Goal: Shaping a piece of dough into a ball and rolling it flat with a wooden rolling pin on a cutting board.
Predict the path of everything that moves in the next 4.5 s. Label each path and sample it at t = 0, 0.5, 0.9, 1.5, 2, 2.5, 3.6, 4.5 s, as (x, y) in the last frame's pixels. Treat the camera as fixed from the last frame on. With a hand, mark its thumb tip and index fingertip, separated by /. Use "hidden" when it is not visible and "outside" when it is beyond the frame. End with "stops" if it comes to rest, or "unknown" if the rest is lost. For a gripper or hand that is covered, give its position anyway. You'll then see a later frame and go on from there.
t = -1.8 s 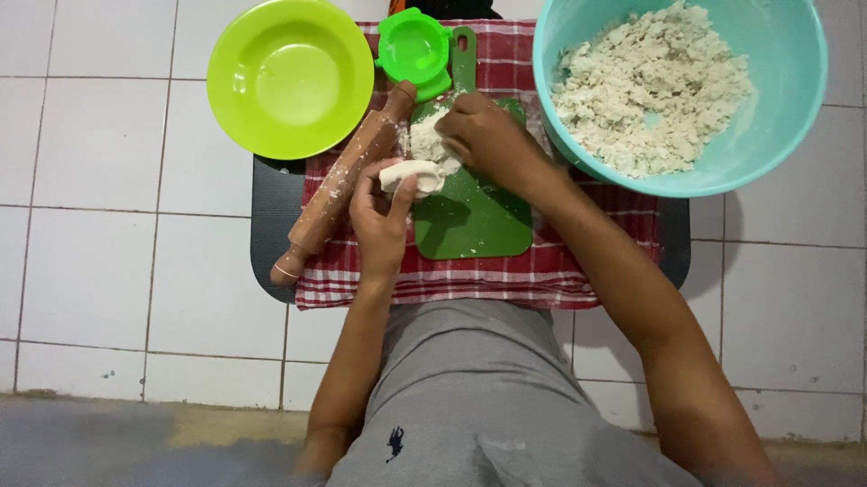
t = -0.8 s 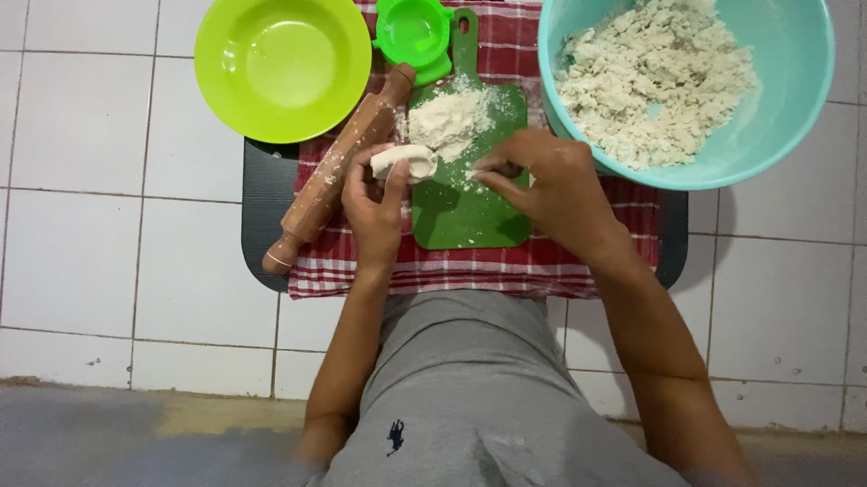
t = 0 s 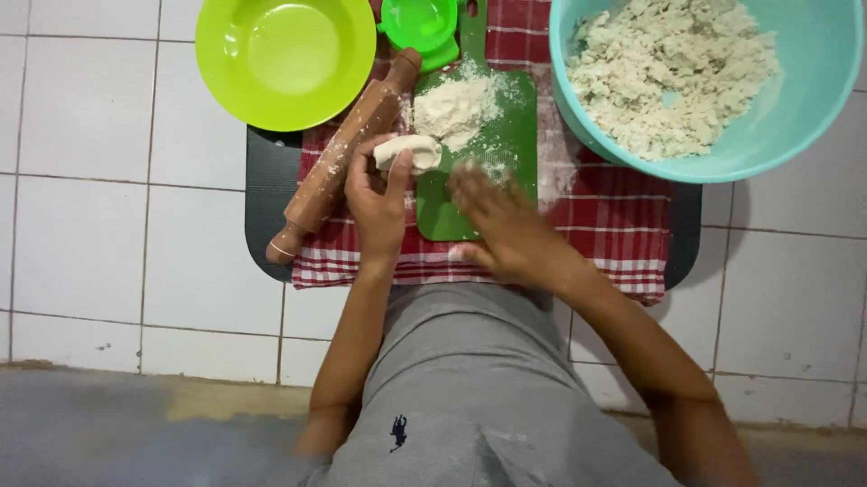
small piece of white dough: (408, 153) (405, 151) (402, 150) (395, 150) (393, 150) (387, 153) (393, 154) (400, 154)
left hand: (408, 156)/(395, 140) (407, 153)/(395, 140) (401, 152)/(391, 136) (395, 150)/(385, 139) (396, 149)/(388, 138) (372, 148)/(376, 137) (385, 149)/(389, 141) (391, 147)/(392, 141)
right hand: (454, 250)/(449, 187) (482, 141)/(481, 108) (478, 119)/(470, 117) (456, 185)/(458, 162) (404, 255)/(415, 187) (431, 218)/(451, 153) (461, 191)/(464, 155) (453, 207)/(454, 164)

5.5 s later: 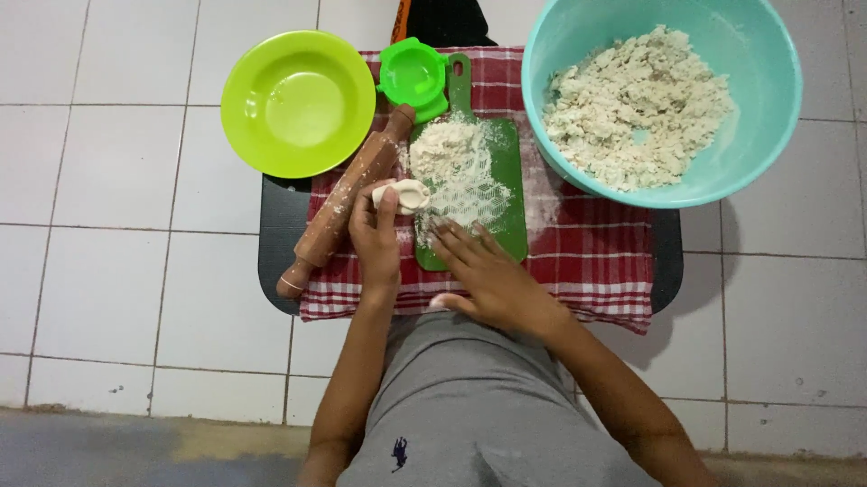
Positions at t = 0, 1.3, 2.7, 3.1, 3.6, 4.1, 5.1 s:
small piece of white dough: (401, 196) (400, 196) (458, 220) (482, 234) (490, 209) (469, 223) (476, 226)
left hand: (393, 189)/(396, 184) (392, 194)/(392, 183) (450, 236)/(451, 192) (470, 244)/(465, 210) (431, 214)/(427, 187) (468, 243)/(450, 191) (467, 244)/(475, 204)
right hand: (434, 301)/(431, 239) (409, 292)/(408, 240) (485, 237)/(476, 212) (512, 202)/(480, 197) (480, 207)/(480, 186) (479, 244)/(484, 215) (484, 241)/(479, 209)

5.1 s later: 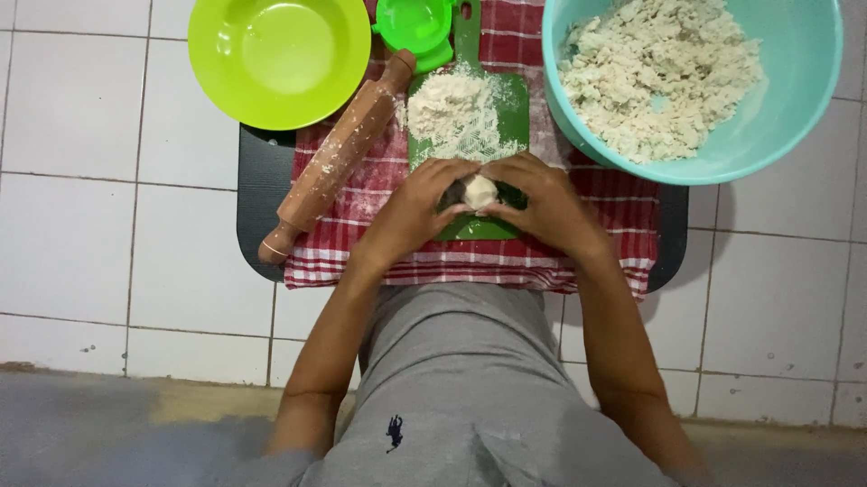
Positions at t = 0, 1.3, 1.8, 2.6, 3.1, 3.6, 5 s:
small piece of white dough: (478, 192) (475, 186) (474, 187) (473, 179) (473, 179) (468, 180) (464, 170)
wooden rolling pin: (336, 156) (336, 156) (336, 156) (336, 156) (341, 153) (342, 156) (464, 193)
left hand: (466, 211)/(477, 168) (439, 184)/(453, 160) (441, 181)/(448, 146) (423, 185)/(424, 171) (345, 151)/(329, 134) (356, 166)/(331, 142) (422, 217)/(420, 167)
right hand: (484, 209)/(481, 173) (458, 224)/(465, 180) (444, 248)/(453, 182) (475, 103)/(476, 95) (486, 158)/(498, 157) (459, 203)/(457, 159) (508, 216)/(519, 174)

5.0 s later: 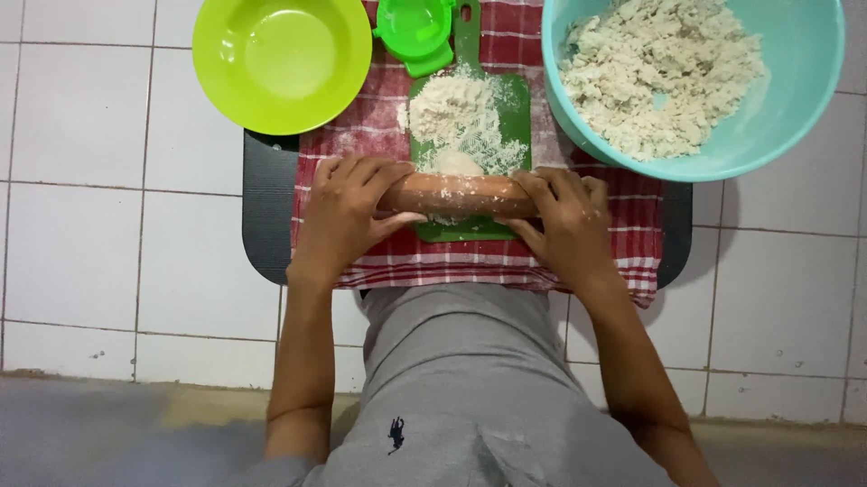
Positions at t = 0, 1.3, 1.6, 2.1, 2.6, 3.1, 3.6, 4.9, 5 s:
wooden rolling pin: (459, 195) (460, 189) (460, 170) (462, 138) (450, 179) (444, 163) (446, 142) (448, 177) (450, 196)
left hand: (416, 220)/(414, 170) (407, 208)/(398, 168) (411, 182)/(400, 148) (420, 117)/(417, 100) (404, 204)/(390, 169) (399, 166)/(388, 136) (400, 123)/(399, 111) (399, 183)/(384, 145) (404, 222)/(391, 174)
right hand: (504, 218)/(514, 175) (517, 214)/(538, 189) (522, 192)/(539, 158) (541, 167)/(538, 125) (521, 203)/(525, 171) (516, 183)/(525, 139) (514, 158)/(518, 124) (522, 192)/(528, 167) (516, 218)/(524, 188)

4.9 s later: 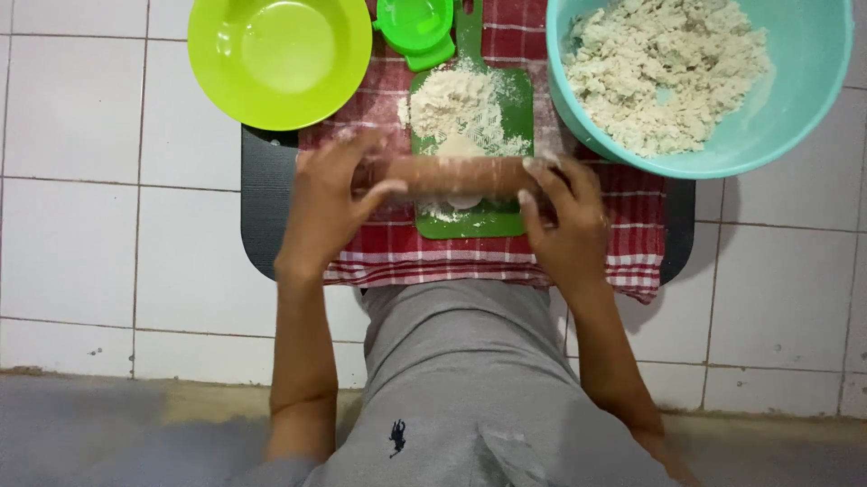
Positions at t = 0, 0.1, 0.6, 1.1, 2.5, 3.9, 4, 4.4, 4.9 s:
wooden rolling pin: (448, 176) (451, 195) (461, 152) (461, 153) (463, 178) (463, 162) (462, 155) (460, 163) (456, 182)
left hand: (399, 183)/(383, 144) (405, 222)/(391, 174) (415, 139)/(413, 121) (425, 153)/(434, 135) (405, 186)/(419, 159) (446, 165)/(437, 135) (443, 152)/(437, 125) (444, 176)/(430, 132) (438, 208)/(433, 164)
right hand: (524, 191)/(530, 165) (518, 217)/(527, 186) (547, 164)/(552, 145) (503, 199)/(532, 152) (506, 209)/(519, 169) (497, 179)/(518, 135) (496, 180)/(514, 138) (489, 201)/(513, 156) (487, 229)/(508, 183)

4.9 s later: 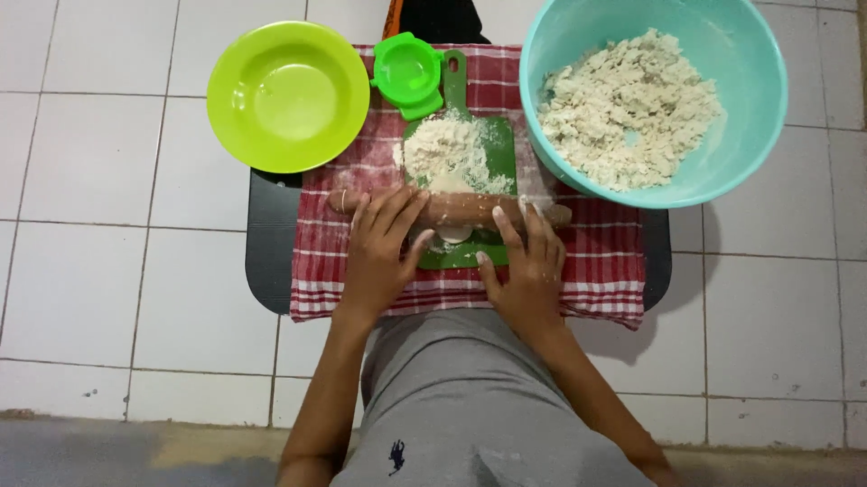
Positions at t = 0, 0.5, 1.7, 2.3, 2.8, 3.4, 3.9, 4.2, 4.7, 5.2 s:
wooden rolling pin: (450, 210) (451, 190) (449, 201) (450, 189) (444, 209) (449, 208) (455, 223) (456, 195) (456, 178) (455, 217)
left hand: (434, 233)/(429, 194) (428, 192)/(430, 169) (436, 209)/(434, 184) (438, 187)/(436, 172) (417, 199)/(416, 182) (416, 206)/(419, 190) (423, 231)/(424, 210) (422, 166)/(420, 153) (440, 168)/(441, 143) (415, 222)/(408, 197)
right hand: (479, 252)/(496, 209) (495, 226)/(501, 185) (479, 229)/(493, 186) (484, 217)/(501, 173) (484, 224)/(494, 192) (484, 223)/(502, 187) (481, 237)/(504, 208) (494, 215)/(508, 189) (518, 210)/(520, 194) (506, 231)/(521, 208)

